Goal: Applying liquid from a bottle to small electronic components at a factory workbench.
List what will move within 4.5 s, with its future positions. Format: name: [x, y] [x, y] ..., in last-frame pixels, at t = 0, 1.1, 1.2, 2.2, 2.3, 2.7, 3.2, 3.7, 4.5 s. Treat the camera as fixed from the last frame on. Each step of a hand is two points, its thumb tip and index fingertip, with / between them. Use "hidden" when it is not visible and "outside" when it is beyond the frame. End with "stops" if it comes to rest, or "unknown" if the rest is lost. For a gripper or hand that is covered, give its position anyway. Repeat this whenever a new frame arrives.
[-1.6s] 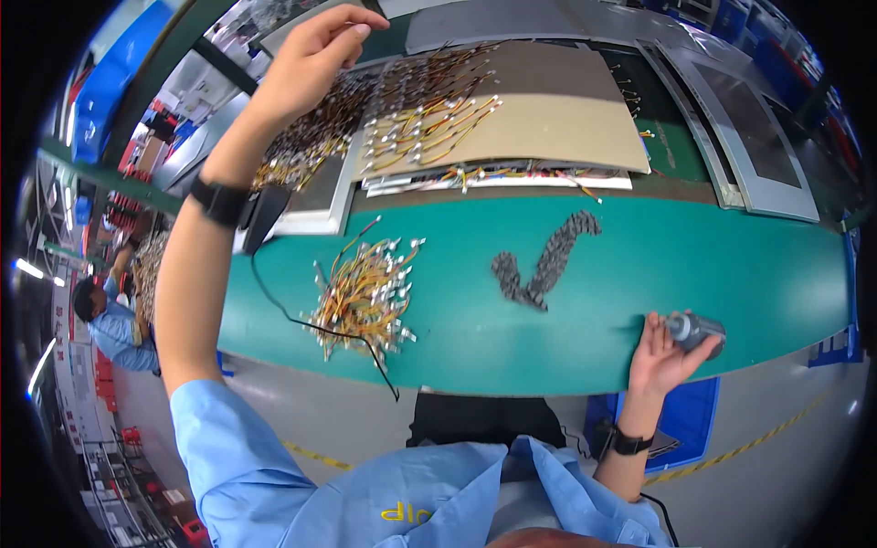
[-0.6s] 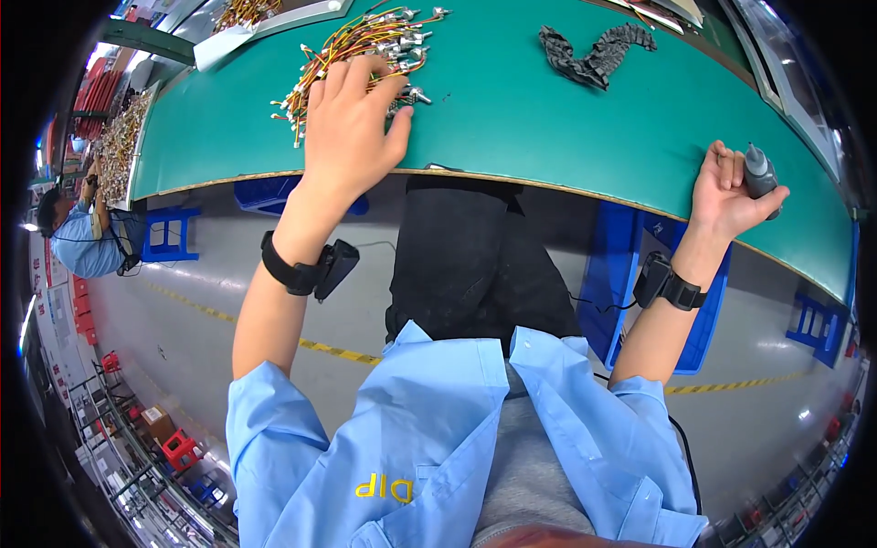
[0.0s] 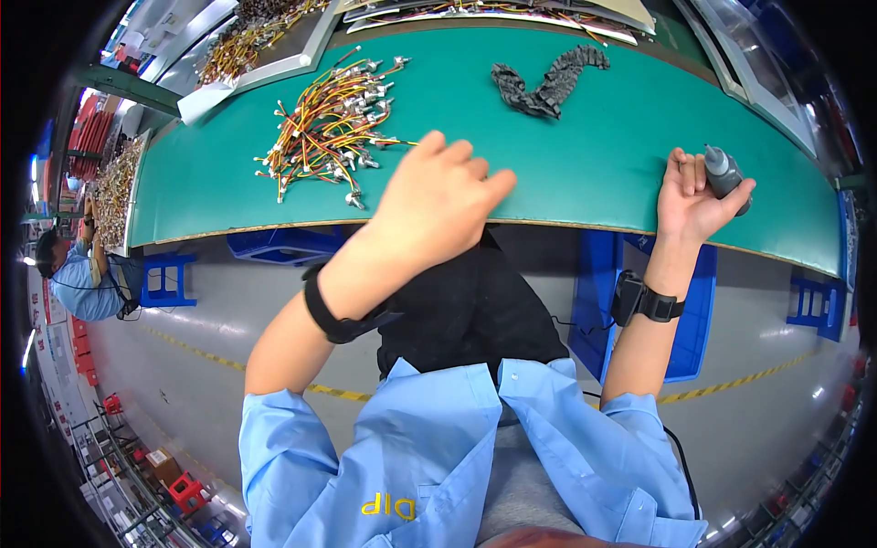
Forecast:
dark squeeze bottle with gray nozzle: [726, 178] [694, 208] [660, 211] [625, 377] [619, 383] [623, 388] [613, 395] [616, 402] [718, 209]
potentiometer with red, yellow and black wires: [410, 144] [469, 226] [473, 229] [471, 325] [475, 330] [476, 340] [477, 337] [480, 334] [447, 243]
left hand: [471, 193]/[483, 184] [466, 237]/[460, 212] [476, 246]/[473, 219] [473, 341]/[473, 301] [474, 347]/[474, 306] [471, 363]/[471, 310] [481, 357]/[475, 314] [484, 357]/[477, 313] [454, 254]/[451, 226]
right hand: [751, 184]/[713, 169] [755, 240]/[672, 167] [732, 231]/[639, 168] [616, 501]/[630, 316] [607, 503]/[625, 321] [600, 502]/[647, 319] [595, 505]/[632, 332] [577, 483]/[632, 343] [755, 241]/[713, 166]

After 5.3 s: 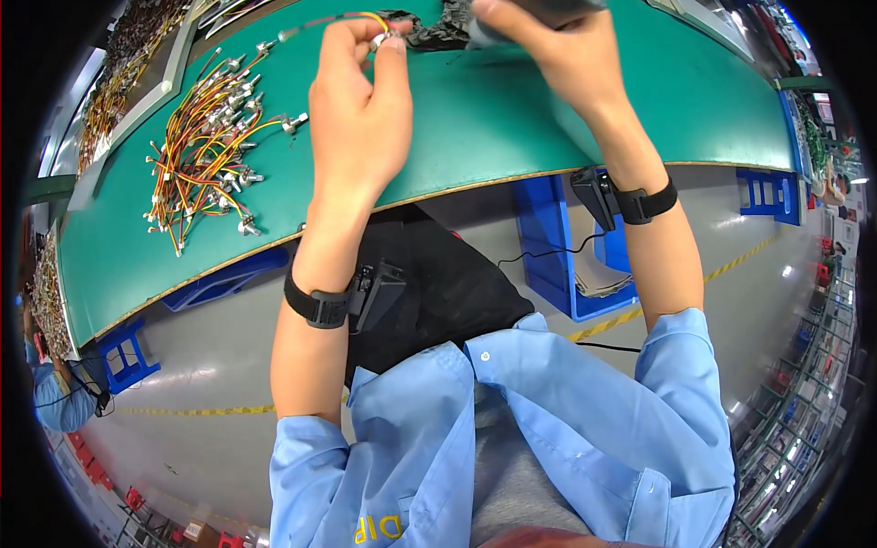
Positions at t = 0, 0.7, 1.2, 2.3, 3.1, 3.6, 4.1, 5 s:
dark squeeze bottle with gray nozzle: [537, 11] [512, 14] [598, 30] [676, 377] [674, 365] [676, 363] [665, 378] [669, 373]
potentiometer with red, yellow and black wires: [385, 40] [404, 47] [391, 55] [475, 331] [478, 319] [475, 320] [468, 321] [466, 322]
left hand: [402, 42]/[392, 35] [412, 46]/[405, 39] [397, 62]/[388, 44] [474, 351]/[452, 291] [491, 341]/[465, 292] [485, 344]/[463, 293] [480, 343]/[457, 293] unknown
right hand: [479, 5]/[499, 2] [480, 0]/outside outside/[586, 6] [664, 491]/[687, 302] [663, 481]/[680, 290] [657, 481]/[689, 289] [642, 493]/[680, 267] [663, 481]/[707, 283]

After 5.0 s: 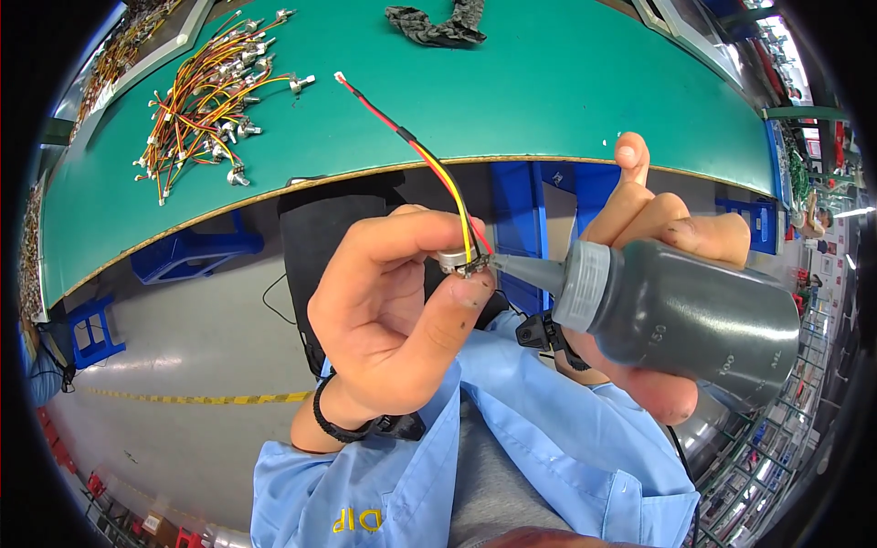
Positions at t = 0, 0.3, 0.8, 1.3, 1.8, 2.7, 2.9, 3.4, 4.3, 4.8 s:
dark squeeze bottle with gray nozzle: [671, 312] [671, 310] [704, 179] [655, 120] [650, 141] [656, 144] [656, 148] [656, 119] [658, 116] [678, 243]
potentiometer with red, yellow and black wires: [462, 259] [461, 260] [452, 259] outside hidden hidden hidden hidden hidden hidden
potentiometer with red, yellow and black wires: [297, 85] [297, 85] [297, 85] [297, 85] [297, 85] [297, 85] [297, 85] [297, 85] [432, 152] [433, 198]
right hand: [675, 438]/[699, 222] [676, 429]/[706, 238] [746, 204]/[696, 157] [672, 115]/[650, 110] [663, 139]/[644, 125] [672, 150]/[646, 128] [677, 149]/[649, 127] [673, 111]/[644, 111] [671, 108]/[648, 108] [686, 348]/[662, 178]

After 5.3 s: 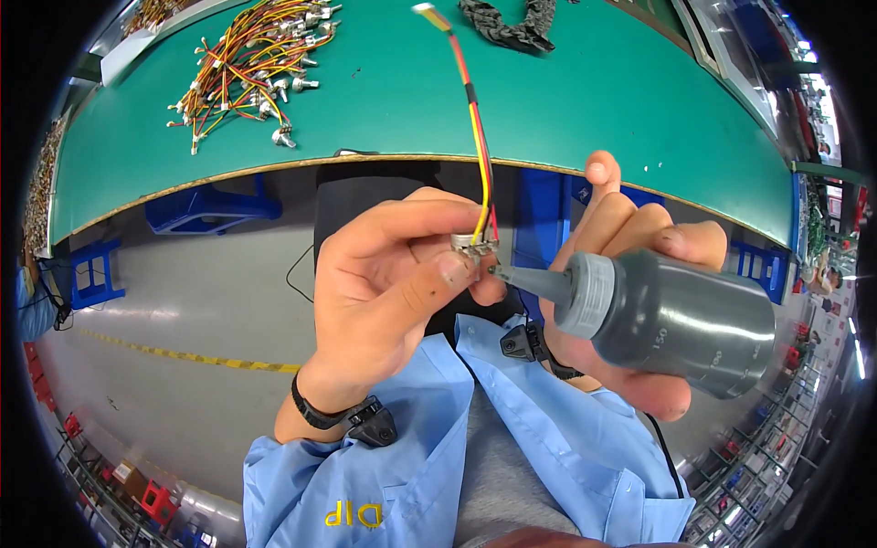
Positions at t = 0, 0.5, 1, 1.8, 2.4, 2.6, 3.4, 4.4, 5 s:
dark squeeze bottle with gray nozzle: [669, 315] [652, 324] [650, 321] [656, 315] [660, 317] [662, 314] [682, 292] [666, 282] [667, 292]
potentiometer with red, yellow and black wires: [474, 245] [465, 257] [468, 258] [470, 259] [470, 261] [469, 260] [470, 268] [480, 260] [481, 262]
left hand: [454, 271]/[465, 201] [452, 294]/[462, 226] [452, 294]/[462, 228] [458, 294]/[469, 230] [461, 293]/[473, 227] [462, 291]/[476, 222] [448, 293]/[479, 214] [448, 285]/[483, 215] [456, 283]/[488, 217]
right hand: [642, 448]/[671, 243] [631, 464]/[650, 249] [629, 459]/[650, 249] [630, 456]/[650, 245] [634, 452]/[657, 246] [636, 447]/[660, 245] [686, 423]/[691, 221] [677, 388]/[640, 186] [678, 278]/[661, 202]

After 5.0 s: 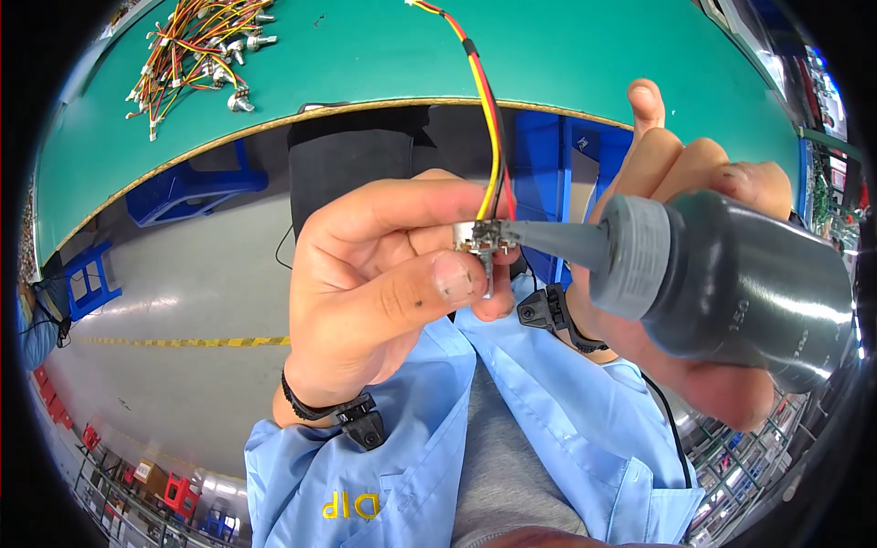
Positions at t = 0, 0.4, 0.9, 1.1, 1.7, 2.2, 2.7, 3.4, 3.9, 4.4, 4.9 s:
dark squeeze bottle with gray nozzle: [724, 284] [744, 284] [729, 291] [725, 290] [725, 286] [732, 271] [753, 185] [720, 102] [727, 110] stops
potentiometer with red, yellow and black wires: [484, 236] [482, 227] [477, 230] [476, 230] [472, 229] [480, 228] [478, 220] outside hidden hidden hidden
left hand: [450, 272]/[491, 175] [454, 263]/[486, 168] [457, 266]/[472, 165] [455, 268]/[473, 168] [453, 266]/[471, 163] [449, 265]/[482, 165] [449, 257]/[490, 158] unknown
right hand: [735, 266]/[721, 167] [735, 244]/[749, 159] [740, 279]/[728, 172] [742, 290]/[722, 172] [737, 289]/[715, 173] [750, 331]/[741, 147] [798, 231]/[753, 141] [751, 124]/[721, 95] [752, 129]/[715, 91] [751, 136]/[721, 99] [751, 137]/[722, 97]

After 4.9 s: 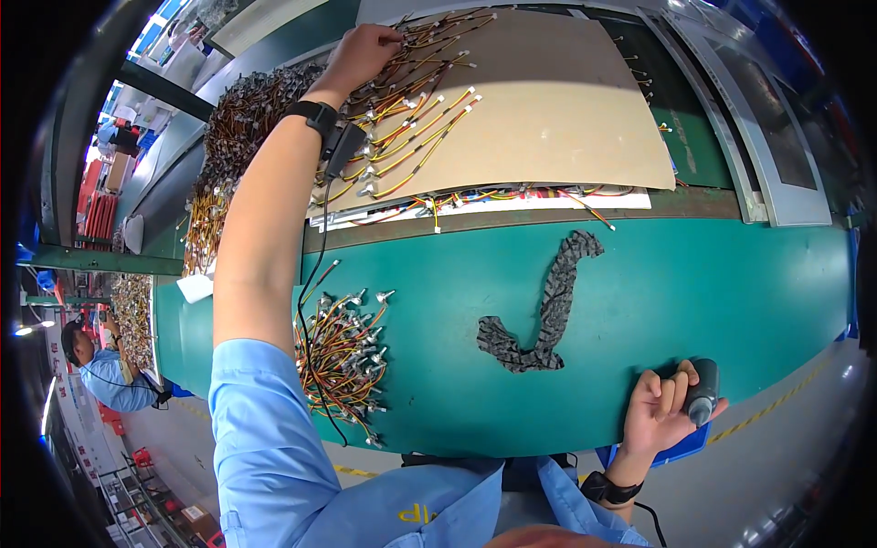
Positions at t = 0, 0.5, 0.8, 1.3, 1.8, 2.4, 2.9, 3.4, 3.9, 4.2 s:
dark squeeze bottle with gray nozzle: [700, 389] [699, 390] [703, 380] [685, 384] [646, 429] outside [555, 541] outside outside outside
potentiometer with red, yellow and black wires: [373, 440] [373, 440] [373, 440] [368, 432] [392, 472] [484, 528] [487, 534] [488, 542] stops
left hand: [397, 45]/[399, 39] [313, 110]/[314, 108] [312, 470]/[311, 459] [377, 434]/[364, 427] [396, 471]/[382, 461] [483, 536]/[483, 519] [490, 531]/[492, 523] [479, 540]/[477, 532] [485, 543]/[477, 540] [485, 544]/[477, 538]
right hand: [726, 395]/[697, 379] [729, 387]/[695, 382] [734, 378]/[697, 382] [719, 390]/[670, 402] [692, 431]/[626, 450] outside/[585, 546] outside/[553, 521] outside outside outside

